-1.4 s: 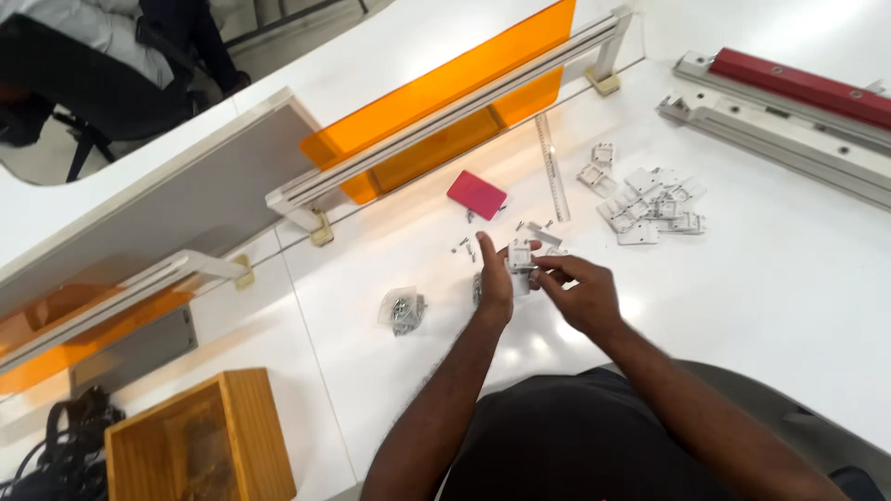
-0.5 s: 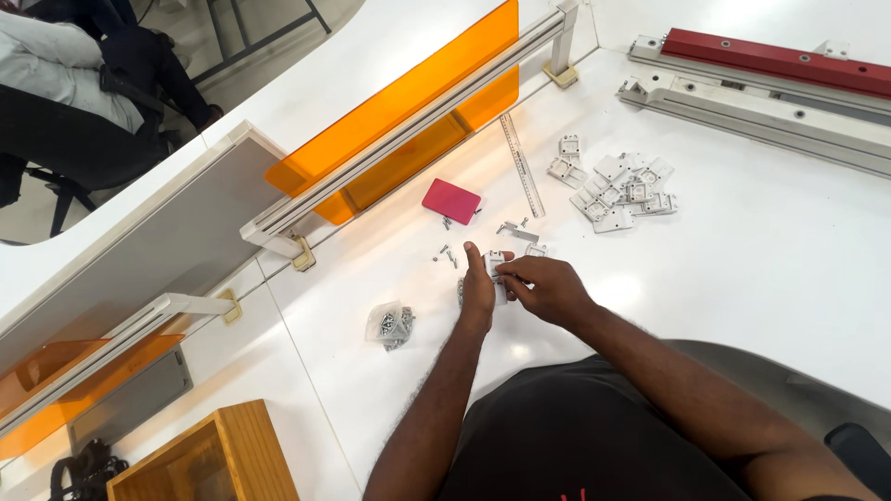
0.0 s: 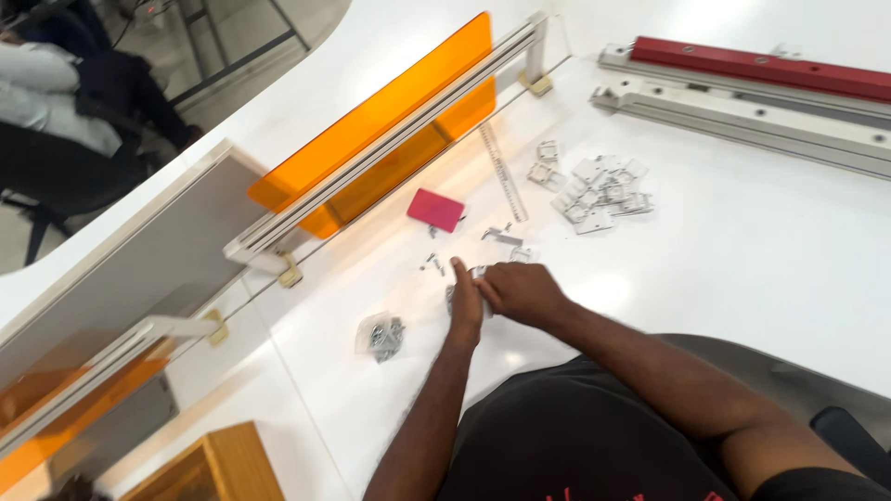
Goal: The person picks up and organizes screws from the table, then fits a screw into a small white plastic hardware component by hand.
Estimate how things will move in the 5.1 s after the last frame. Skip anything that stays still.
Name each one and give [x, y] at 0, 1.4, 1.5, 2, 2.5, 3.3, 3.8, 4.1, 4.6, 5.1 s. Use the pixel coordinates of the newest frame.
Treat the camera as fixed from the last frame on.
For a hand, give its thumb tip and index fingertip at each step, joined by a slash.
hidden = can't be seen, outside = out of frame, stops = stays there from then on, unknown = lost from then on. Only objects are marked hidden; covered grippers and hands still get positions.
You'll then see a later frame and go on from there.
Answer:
white plastic hardware component: [480, 277] [470, 295] [468, 295] [469, 293] [471, 292] [461, 287] [461, 286] [460, 292] stops
left hand: [453, 261]/[489, 272] [429, 275]/[482, 271] [430, 274]/[478, 271] [438, 272]/[476, 272] [433, 273]/[481, 272] [420, 274]/[471, 270] [422, 274]/[466, 273] [414, 277]/[471, 273] [422, 277]/[474, 281] [415, 273]/[472, 271]
right hand: [479, 284]/[493, 287] [480, 299]/[486, 290] [479, 309]/[480, 297] [484, 306]/[488, 299] [473, 298]/[467, 291] [469, 305]/[464, 298] [461, 299]/[457, 297] [461, 303]/[458, 295] [456, 291]/[477, 295] [462, 293]/[452, 283]

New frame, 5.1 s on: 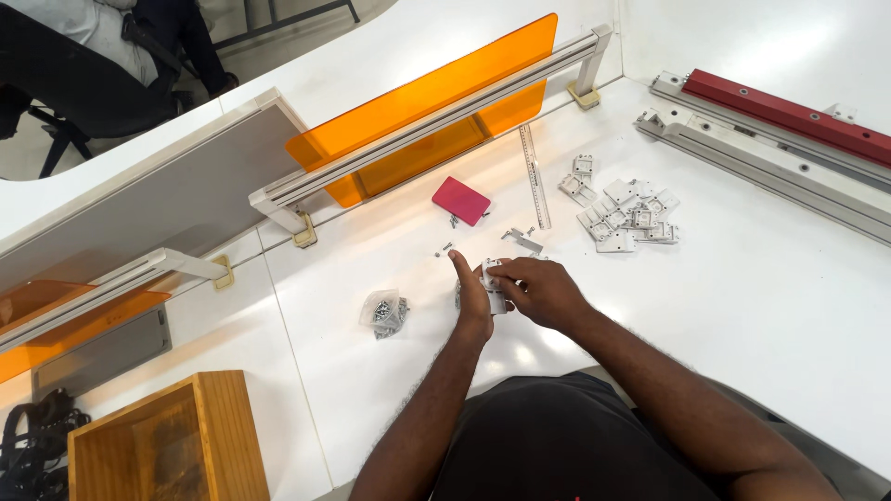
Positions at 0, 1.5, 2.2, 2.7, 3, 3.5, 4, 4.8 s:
white plastic hardware component: [494, 285] [503, 286] [514, 287] [528, 303] [554, 285] [582, 278] [575, 275] [532, 291]
left hand: [451, 255]/[504, 265] [466, 257]/[517, 274] [484, 259]/[522, 276] [505, 259]/[542, 289] [532, 246]/[564, 270] [563, 236]/[588, 274] [554, 231]/[581, 264] [510, 251]/[545, 277]
right hand: [499, 282]/[490, 270] [517, 295]/[517, 285] [520, 289]/[527, 296] [546, 303]/[546, 299] [570, 272]/[575, 282] [596, 267]/[599, 275] [597, 265]/[595, 262] [543, 287]/[548, 285]

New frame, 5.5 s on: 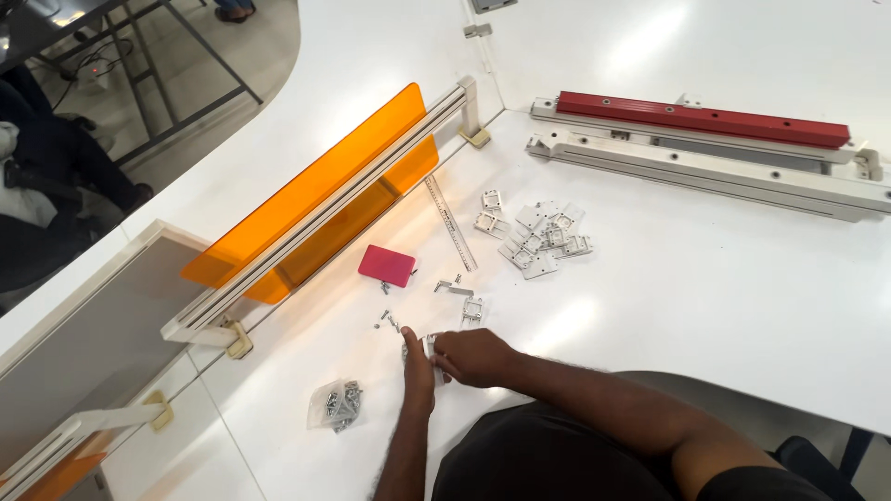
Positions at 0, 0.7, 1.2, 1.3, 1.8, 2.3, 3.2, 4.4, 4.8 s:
white plastic hardware component: [433, 351] [440, 347] [445, 348] [446, 346] [443, 360] [454, 354] [495, 337] [494, 297] [494, 297]
white plastic hardware component: [517, 253] [517, 253] [517, 253] [517, 253] [517, 253] [517, 253] [517, 253] [517, 253] [495, 252]
left hand: [405, 330]/[441, 338] [424, 334]/[442, 329] [428, 325]/[456, 340] [431, 329]/[452, 335] [424, 341]/[453, 349] [439, 339]/[455, 341] [483, 340]/[495, 345] [450, 359]/[449, 364] [447, 352]/[449, 356]
right hand: [435, 358]/[448, 359] [443, 350]/[454, 368] [451, 357]/[458, 365] [451, 356]/[452, 364] [453, 368]/[460, 369] [455, 358]/[463, 373] [511, 327]/[514, 340] [506, 264]/[515, 241] [498, 277]/[505, 256]

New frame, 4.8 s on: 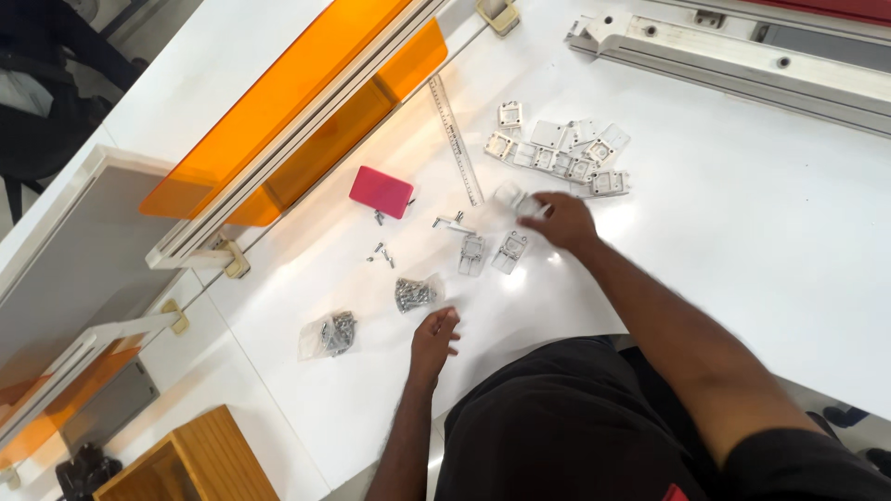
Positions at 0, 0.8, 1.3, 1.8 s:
white plastic hardware component: [519, 203] [395, 375] [364, 420] [392, 369]
few loose metal screws: [383, 252] [383, 252] [384, 250] [433, 256]
left hand: [452, 313]/[456, 311] [373, 364]/[393, 349] [340, 414]/[363, 390] [369, 360]/[390, 341]
right hand: [521, 229]/[534, 200] [400, 276]/[401, 256] [391, 252]/[384, 248] [438, 249]/[436, 251]

